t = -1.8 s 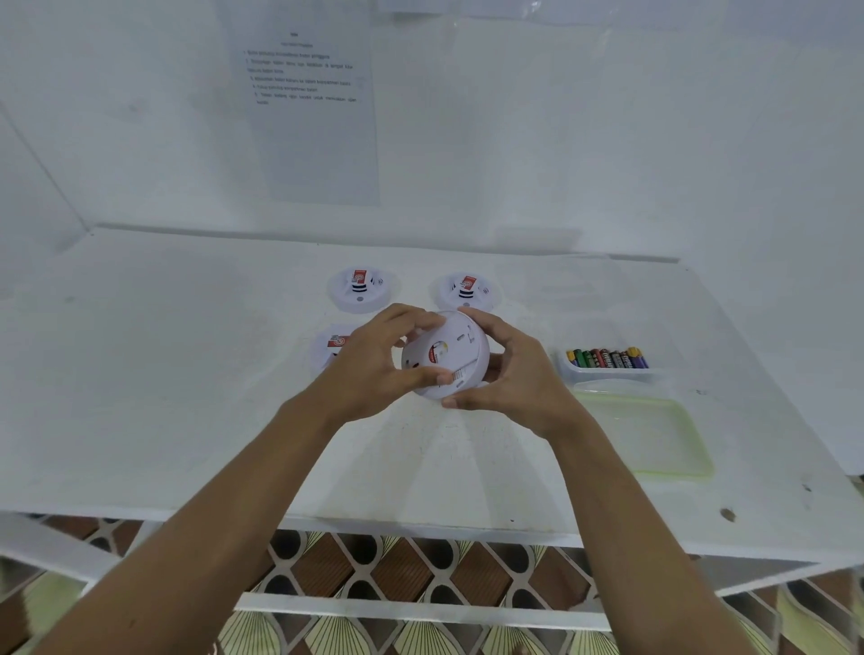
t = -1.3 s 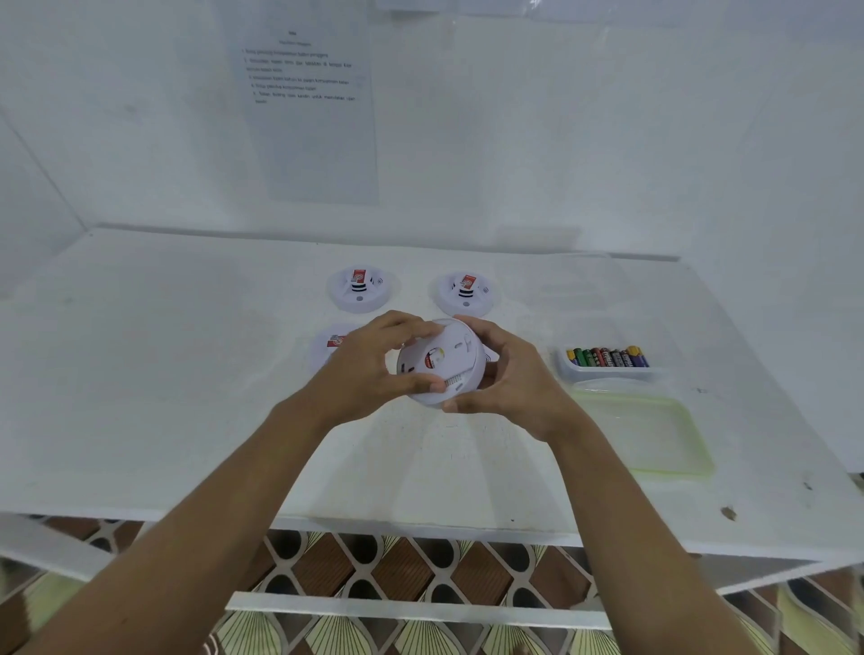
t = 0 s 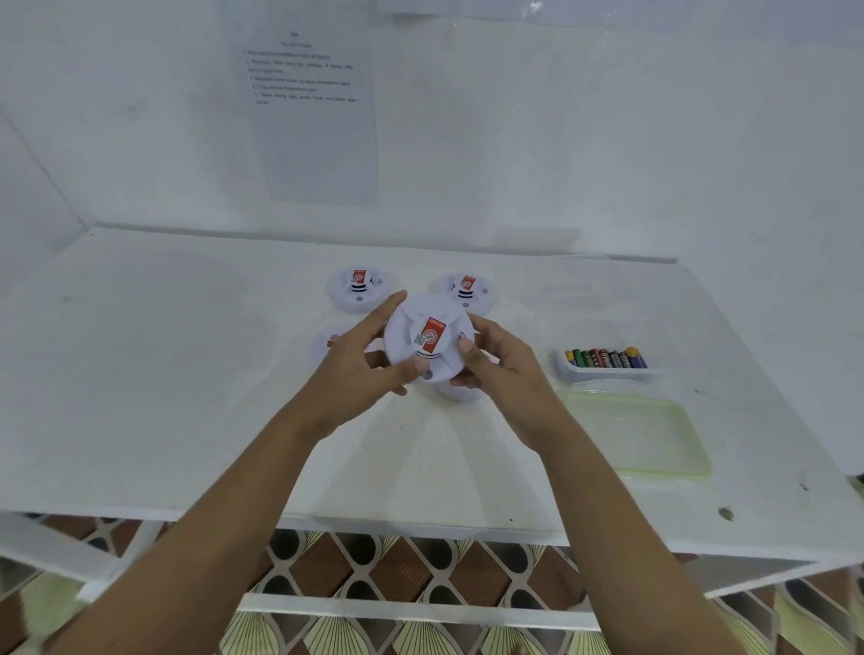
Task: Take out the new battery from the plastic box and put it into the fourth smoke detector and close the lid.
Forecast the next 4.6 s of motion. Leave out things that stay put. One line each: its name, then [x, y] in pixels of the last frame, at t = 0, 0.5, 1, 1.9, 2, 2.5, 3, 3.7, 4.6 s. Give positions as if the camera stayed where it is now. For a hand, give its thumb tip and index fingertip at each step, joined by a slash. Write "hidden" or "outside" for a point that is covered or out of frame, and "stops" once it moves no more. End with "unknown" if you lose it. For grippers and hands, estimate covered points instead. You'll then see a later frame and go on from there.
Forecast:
white round smoke detector: [429, 338] [419, 340] [412, 344] [382, 354] [379, 352] [381, 332] [381, 319] [303, 307] [242, 288]
left hand: [425, 355]/[406, 294] [423, 367]/[404, 301] [416, 372]/[398, 305] [378, 378]/[367, 314] [373, 373]/[360, 311] [376, 353]/[353, 298] [374, 343]/[344, 302] [297, 326]/[273, 287] [236, 306]/[222, 268]
right hand: [460, 338]/[451, 315] [439, 357]/[445, 311] [434, 361]/[440, 315] [405, 368]/[414, 324] [404, 365]/[413, 321] [406, 346]/[410, 305] [402, 338]/[404, 293] [329, 330]/[334, 287] [261, 305]/[273, 275]

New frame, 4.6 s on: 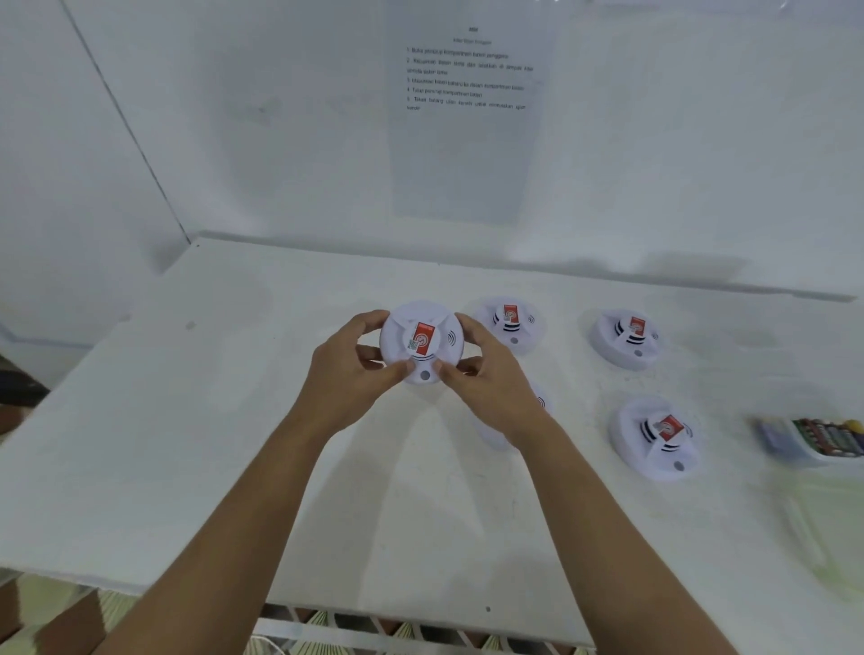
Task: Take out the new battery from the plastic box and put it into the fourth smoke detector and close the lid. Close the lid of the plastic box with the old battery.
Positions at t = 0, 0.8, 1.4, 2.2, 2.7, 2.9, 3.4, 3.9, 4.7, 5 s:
white round smoke detector: [421, 342] [412, 346] [410, 354] stops
clear green-rimmed lid: [832, 527] [832, 527] [832, 527] [832, 527] [793, 505] [788, 503] [777, 511] [782, 503] [818, 401] [800, 410]
left hand: [412, 361]/[392, 314] [403, 359]/[395, 327] [398, 361]/[389, 340] [705, 453]/[708, 415] [862, 553]/[801, 497] [839, 546]/[789, 493] [830, 544]/[778, 485] [813, 523]/[787, 476] outside [832, 428]/outside
right hand: [434, 358]/[442, 320] [427, 358]/[437, 333] [422, 362]/[441, 342] [751, 429]/[728, 404] outside outside outside outside outside outside

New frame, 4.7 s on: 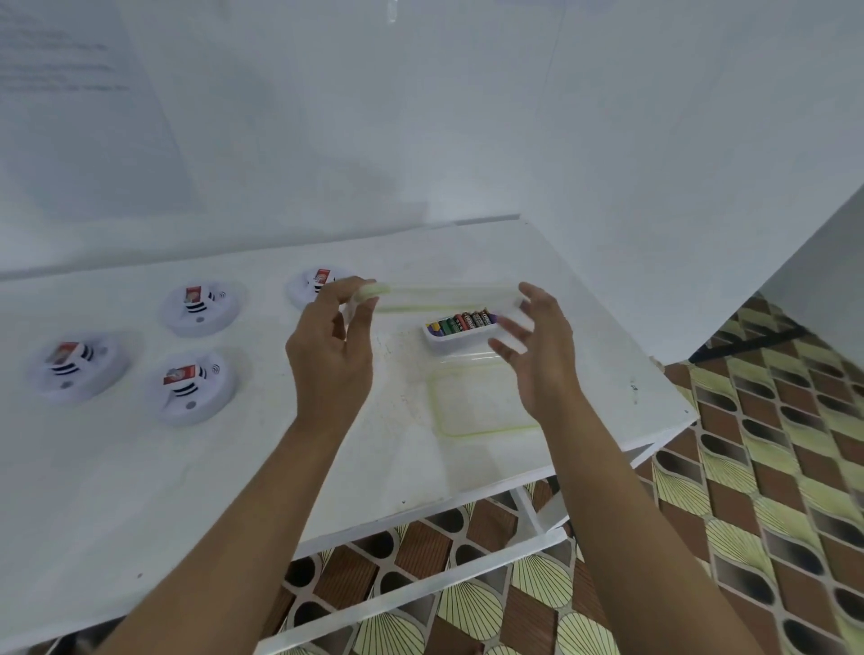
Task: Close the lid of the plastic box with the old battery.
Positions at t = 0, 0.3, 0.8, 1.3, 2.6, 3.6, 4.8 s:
clear green-rimmed lid: [440, 297] [434, 308] [457, 306] [439, 314] [437, 317] [483, 315] [485, 320]
clear plastic box with batteries: [460, 325] [460, 325] [460, 325] [460, 325] [465, 321] [511, 312] [514, 317]
left hand: [365, 295]/[369, 287] [359, 311]/[368, 285] [425, 293]/[400, 273] [429, 300]/[404, 288] [435, 301]/[402, 286] [508, 283]/[472, 268] [519, 282]/[475, 245]
right hand: [533, 291]/[515, 285] [507, 291]/[496, 281] [527, 281]/[527, 258] [504, 285]/[502, 267] [505, 288]/[501, 269] [542, 268]/[533, 258] [527, 267]/[514, 258]

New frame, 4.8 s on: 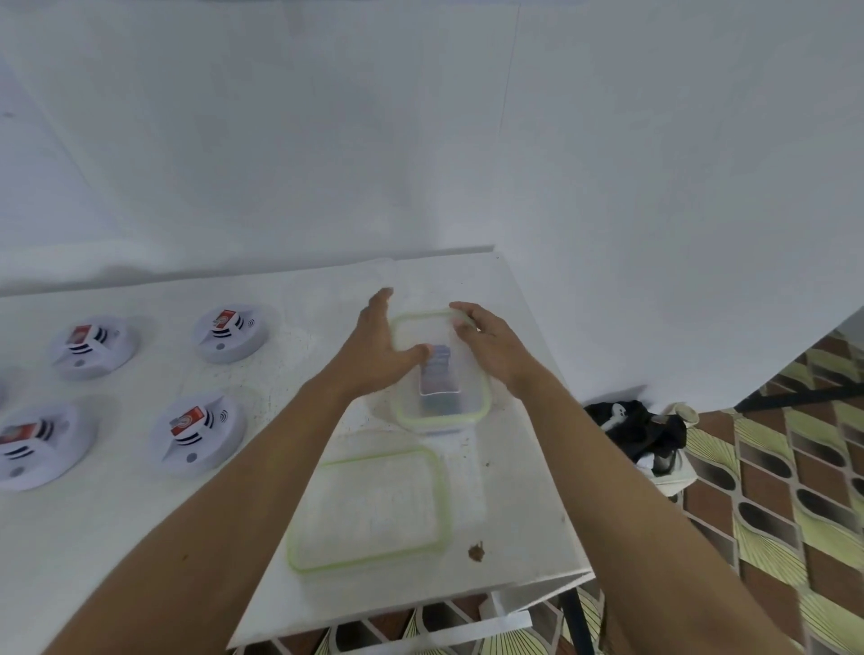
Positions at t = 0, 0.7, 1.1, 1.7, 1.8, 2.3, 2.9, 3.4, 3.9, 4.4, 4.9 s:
clear green-rimmed lid: [437, 367] [449, 362] [444, 361] [450, 359] [454, 357] [455, 362] [453, 363] [447, 363] [393, 367] [362, 378] [361, 379]
clear plastic box with batteries: [437, 381] [448, 377] [444, 376] [449, 372] [453, 370] [452, 374] [450, 375] [446, 375] [394, 381] [364, 391] [363, 391]
left hand: [433, 344]/[393, 292] [432, 345]/[386, 322] [418, 340]/[390, 317] [450, 349]/[413, 312] [449, 342]/[404, 319] [452, 342]/[427, 304] [452, 342]/[428, 306] [463, 365]/[434, 308] [362, 345]/[326, 332] [314, 357]/[287, 350] [324, 500]/[282, 480]
right hand: [457, 321]/[448, 308] [493, 346]/[504, 324] [495, 341]/[498, 322] [518, 328]/[521, 312] [513, 334]/[521, 316] [490, 330]/[495, 311] [490, 332]/[493, 311] [489, 337]/[482, 312] [438, 368]/[456, 332] [425, 372]/[437, 346] [422, 482]/[437, 454]

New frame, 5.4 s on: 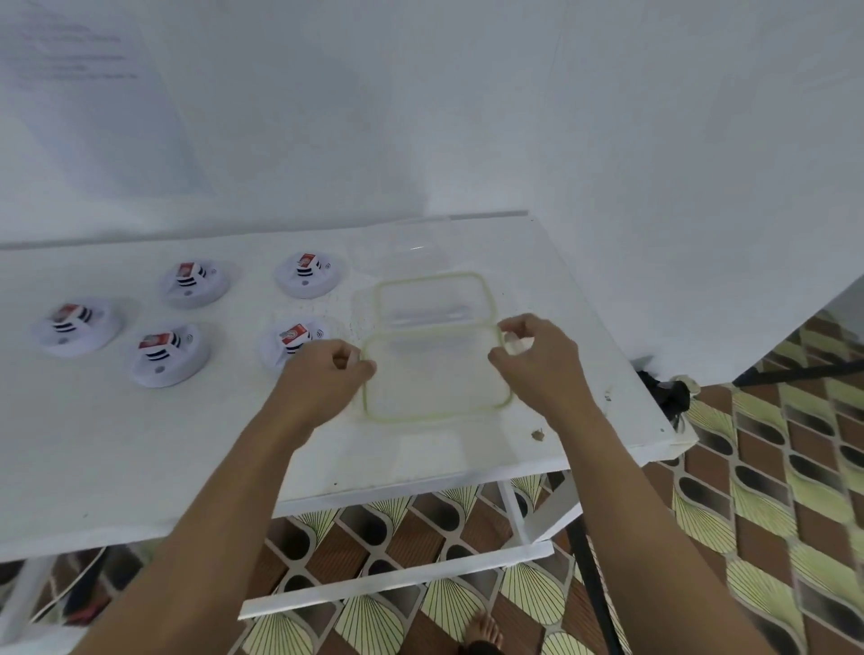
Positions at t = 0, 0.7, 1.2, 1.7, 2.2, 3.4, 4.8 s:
clear green-rimmed lid: [435, 371] [433, 224] [416, 200] [417, 231] [418, 240] [432, 237] [426, 242]
empty clear plastic box: [408, 247] [408, 247] [408, 247] [408, 247] [422, 249] [436, 244] [430, 247]
left hand: [371, 363]/[352, 379] [353, 207]/[369, 219] [383, 198]/[349, 184] [385, 227]/[353, 221] [378, 232]/[361, 219] [427, 223]/[391, 218] [413, 215]/[394, 198]
right hand: [496, 349]/[497, 327] [495, 219]/[492, 207] [461, 203]/[472, 191] [455, 220]/[467, 216] [451, 234]/[452, 225] [453, 210]/[457, 208] [436, 211]/[434, 205]

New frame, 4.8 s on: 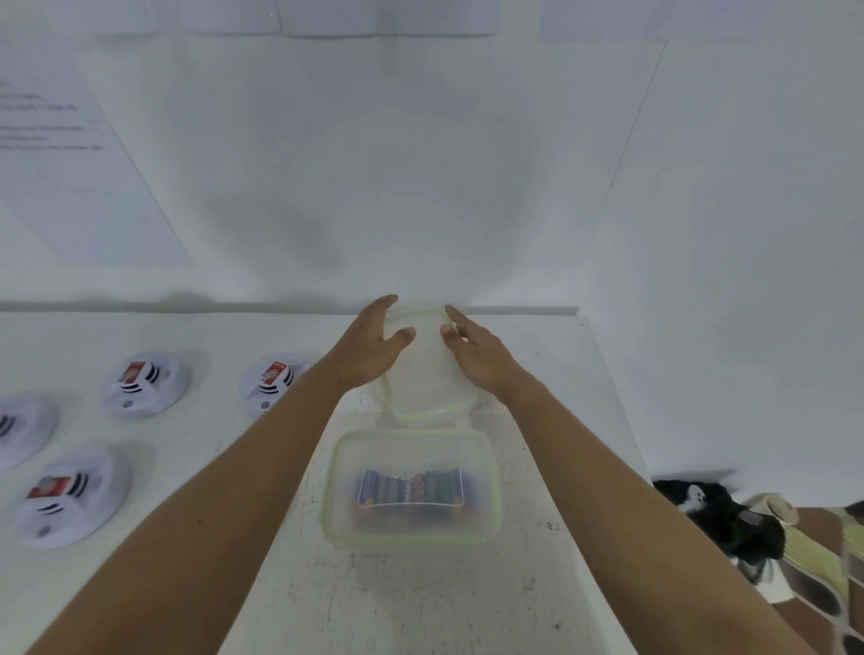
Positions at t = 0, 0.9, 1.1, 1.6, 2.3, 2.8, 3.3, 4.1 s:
empty clear plastic box: [428, 377] [425, 374] [425, 374] [425, 377] [434, 378] [427, 377] [424, 378] [412, 386]
left hand: [414, 327]/[396, 296] [402, 332]/[373, 325] [402, 331]/[375, 326] [404, 351]/[375, 310] [427, 342]/[389, 312] [425, 342]/[395, 308] [437, 367]/[392, 312] [390, 368]/[337, 338]
right hand: [445, 322]/[448, 306] [466, 333]/[475, 326] [466, 331]/[475, 326] [455, 330]/[459, 322] [464, 327]/[481, 314] [459, 326]/[458, 319] [459, 335]/[450, 320] [469, 373]/[481, 373]

